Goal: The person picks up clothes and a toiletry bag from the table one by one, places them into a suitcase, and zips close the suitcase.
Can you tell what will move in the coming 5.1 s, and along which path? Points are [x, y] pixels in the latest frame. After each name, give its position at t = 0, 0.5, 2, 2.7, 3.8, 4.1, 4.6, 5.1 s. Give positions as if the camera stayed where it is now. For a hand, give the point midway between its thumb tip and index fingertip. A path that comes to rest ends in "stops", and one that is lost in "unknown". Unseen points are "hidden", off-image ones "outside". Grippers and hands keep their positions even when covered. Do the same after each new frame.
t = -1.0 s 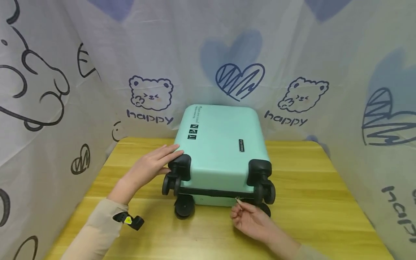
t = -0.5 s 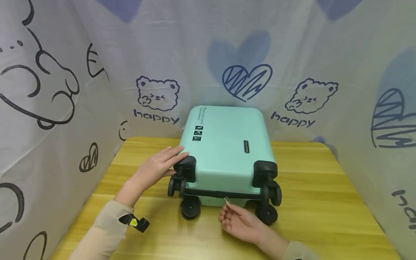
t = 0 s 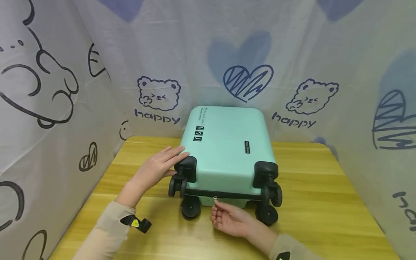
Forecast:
left hand: [182, 162] [182, 163] [203, 197] [214, 208] [206, 198] [210, 198] [207, 197] [206, 197]
right hand: [213, 199] [208, 200] [236, 174] [246, 162] [246, 164] unknown

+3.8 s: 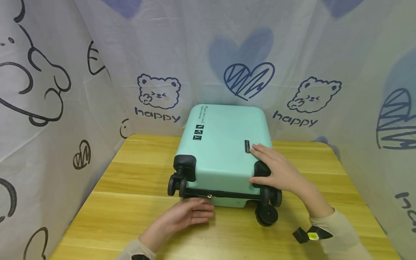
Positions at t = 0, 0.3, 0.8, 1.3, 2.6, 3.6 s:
metal suitcase zipper pull: [210, 196] [210, 198] [210, 198] [209, 198] [176, 194] hidden
left hand: [206, 197] [210, 197] [207, 196] [205, 196] [174, 192] [170, 187]

